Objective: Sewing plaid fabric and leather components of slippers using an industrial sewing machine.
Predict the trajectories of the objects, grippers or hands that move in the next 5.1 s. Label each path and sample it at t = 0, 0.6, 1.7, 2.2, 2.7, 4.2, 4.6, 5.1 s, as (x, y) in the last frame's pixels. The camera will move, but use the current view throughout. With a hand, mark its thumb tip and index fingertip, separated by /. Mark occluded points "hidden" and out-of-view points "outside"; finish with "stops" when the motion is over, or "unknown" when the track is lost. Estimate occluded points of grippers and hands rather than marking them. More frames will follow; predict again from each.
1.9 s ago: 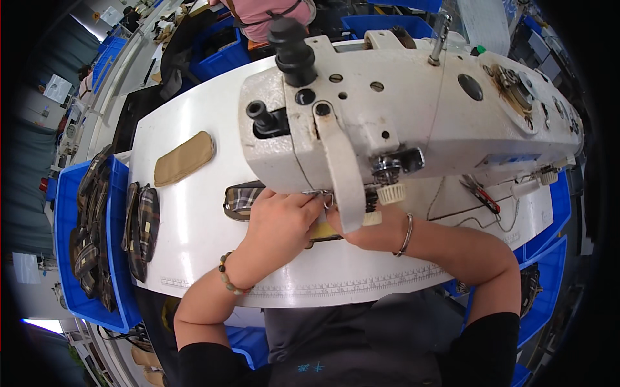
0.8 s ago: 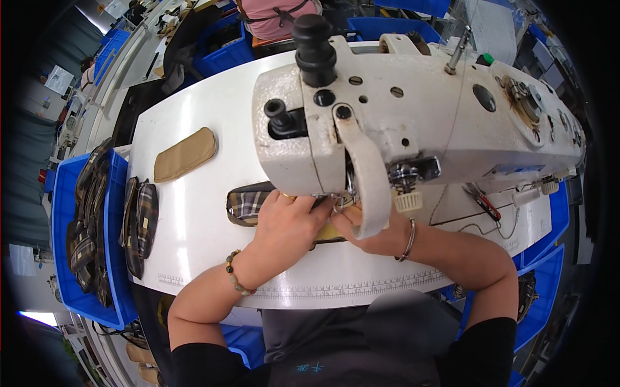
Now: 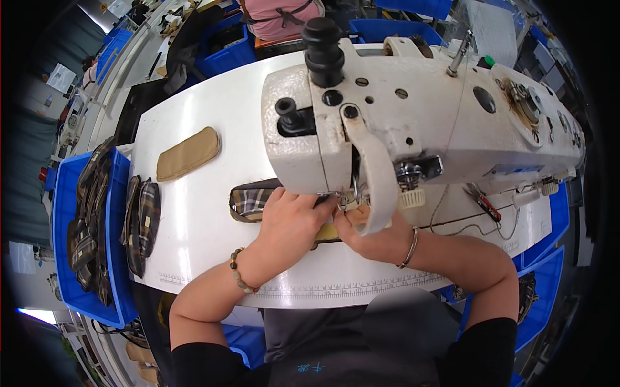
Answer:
plaid slipper piece with tan panel and grey lining: (276, 203) (276, 202) (275, 207) (271, 211) hidden (289, 236) (296, 237) (306, 233)
left hand: (318, 219)/(332, 201) (316, 217)/(326, 200) (313, 217)/(326, 206) (321, 216)/(327, 206) (324, 216)/(326, 206) (295, 203)/(305, 187) (297, 211)/(304, 191) (299, 186)/(298, 181)
right hand: (350, 225)/(341, 213) (350, 219)/(340, 205) (343, 234)/(343, 231) (341, 221)/(335, 216) (345, 211)/(343, 211) (342, 218)/(337, 209) (335, 217)/(333, 212) (348, 238)/(346, 235)

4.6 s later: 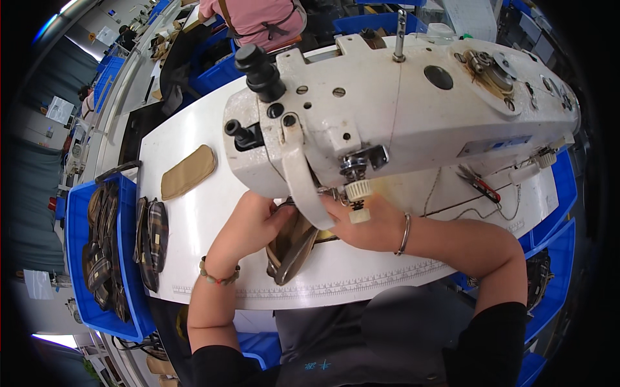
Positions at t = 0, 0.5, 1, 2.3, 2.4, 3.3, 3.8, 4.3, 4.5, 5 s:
plaid slipper piece with tan panel and grey lining: (294, 240) (303, 235) (308, 235) (303, 250) (304, 250) (304, 255) (311, 255) (320, 250) (320, 246) (319, 216)
plaid slipper upper with label: (118, 169) (118, 169) (146, 159) (142, 225) stops
left hand: (292, 216)/(297, 196) (290, 192)/(288, 187) (158, 167)/(155, 164) (316, 213)/(316, 207) (314, 218)/(318, 207) (311, 224)/(322, 208) (309, 224)/(319, 210) (314, 220)/(324, 204) (314, 221)/(320, 204) (320, 242)/(325, 232)
right hand: (328, 218)/(326, 213) (344, 236)/(342, 234) (352, 239)/(338, 233) (337, 228)/(330, 223) (337, 228)/(331, 221) (338, 241)/(326, 223) (336, 257)/(339, 247) (339, 245)/(347, 239) (338, 237)/(347, 231) (345, 269)/(342, 250)

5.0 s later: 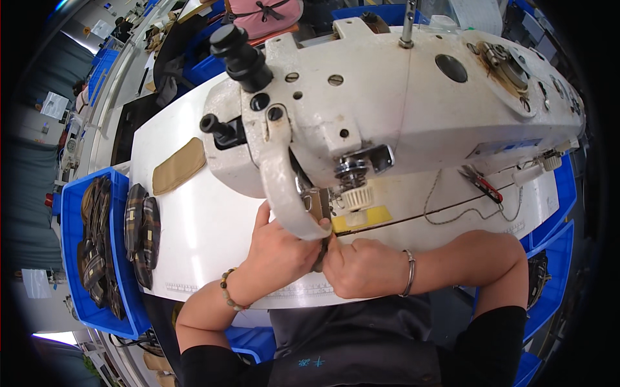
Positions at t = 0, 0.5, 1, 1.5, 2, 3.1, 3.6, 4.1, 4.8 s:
plaid slipper piece with tan panel and grey lining: (316, 213) (317, 232) (304, 203) (303, 206) (309, 200) (290, 198) (299, 197) (308, 197) hidden
left hand: (316, 240)/(322, 229) (313, 215)/(319, 205) (309, 243)/(319, 220) (307, 237)/(304, 231) (312, 236)/(310, 222) (321, 233)/(327, 227) (315, 210)/(317, 205) (297, 206)/(304, 199) (299, 212)/(321, 200)
right hand: (342, 268)/(339, 249) (342, 242)/(345, 238) (332, 241)/(339, 237) (331, 218)/(338, 215) (327, 230)/(330, 225) (345, 252)/(347, 246) (342, 224)/(334, 208) (334, 229)/(337, 226) (343, 230)/(344, 227)

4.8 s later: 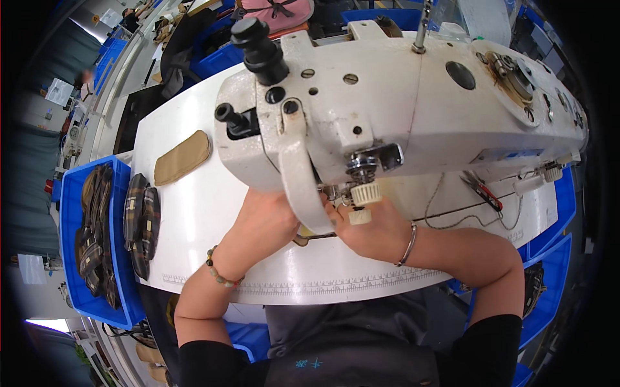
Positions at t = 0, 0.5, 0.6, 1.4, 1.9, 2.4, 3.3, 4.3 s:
plaid slipper piece with tan panel and grey lining: hidden hidden hidden (314, 201) (275, 178) (236, 155) (252, 166) (261, 171)
left hand: (301, 209)/(323, 198) (301, 218)/(305, 204) (301, 214)/(307, 202) (305, 222)/(301, 205) (303, 220)/(305, 202) (301, 204)/(308, 194) (307, 209)/(315, 201) (305, 206)/(316, 195)
right hand: (343, 230)/(344, 227) (337, 218)/(330, 205) (336, 216)/(332, 206) (345, 212)/(351, 213) (330, 210)/(331, 206) (338, 209)/(337, 204) (339, 207)/(345, 208) (336, 205)/(332, 198)

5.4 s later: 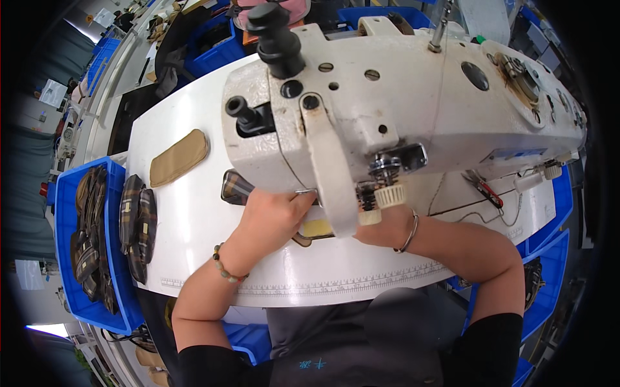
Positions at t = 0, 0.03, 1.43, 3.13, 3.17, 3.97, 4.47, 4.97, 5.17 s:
plaid slipper piece with tan panel and grey lining: (254, 194) (253, 195) (262, 270) hidden hidden hidden hidden hidden hidden
plaid slipper upper with label: (130, 211) (130, 211) (130, 211) (130, 211) (130, 211) (130, 211) (134, 206) (294, 271) (309, 271)
tan oval leather piece: (178, 158) (178, 158) (178, 158) (178, 158) (178, 158) (283, 227) (276, 206) stops
left hand: (301, 210)/(310, 194) (302, 210)/(311, 195) (250, 231)/(259, 224) (213, 285)/(235, 259) (202, 205)/(211, 192) (251, 207)/(246, 203) (122, 204)/(124, 207) (254, 273)/(257, 270) (269, 262)/(283, 250)
right hand: (335, 209)/(333, 206) (336, 210)/(332, 206) (350, 251)/(352, 246) (337, 261)/(336, 259) (337, 264)/(336, 262) (330, 267)/(316, 234) (333, 243)/(320, 214) (317, 276)/(301, 250) (323, 275)/(304, 254)

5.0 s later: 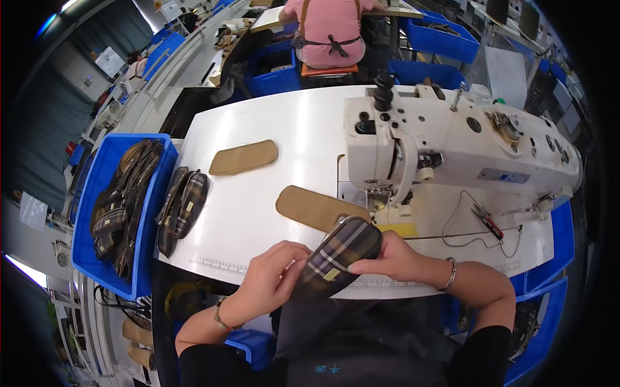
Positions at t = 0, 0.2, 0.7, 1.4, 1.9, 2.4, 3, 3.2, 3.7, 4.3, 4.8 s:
plaid slipper upper with label: (335, 259) (347, 262) (346, 294) (337, 282) (337, 283) (319, 290) (315, 231) stops
tan oval leather piece: (322, 210) (322, 210) (322, 210) (322, 210) (322, 210) (322, 210) (279, 206) (281, 204) (280, 204) (285, 204) (287, 205)
left hand: (297, 259)/(301, 257) (316, 249)/(326, 245) (333, 237)/(333, 255) (344, 277)/(350, 267) (339, 280)/(345, 279) (320, 272)/(321, 275) (357, 218)/(355, 214) (359, 215)/(352, 208) (355, 213)/(355, 208) (353, 210)/(352, 205) (351, 211)/(352, 200)
right hand: (352, 268)/(340, 247) (356, 269)/(342, 252) (352, 306)/(352, 299) (351, 255)/(350, 263) (350, 266)/(351, 271) (345, 291)/(349, 289) (353, 266)/(349, 243) (354, 264)/(358, 245) (365, 241)/(363, 234) (368, 248)/(363, 234) (370, 248)/(367, 234)

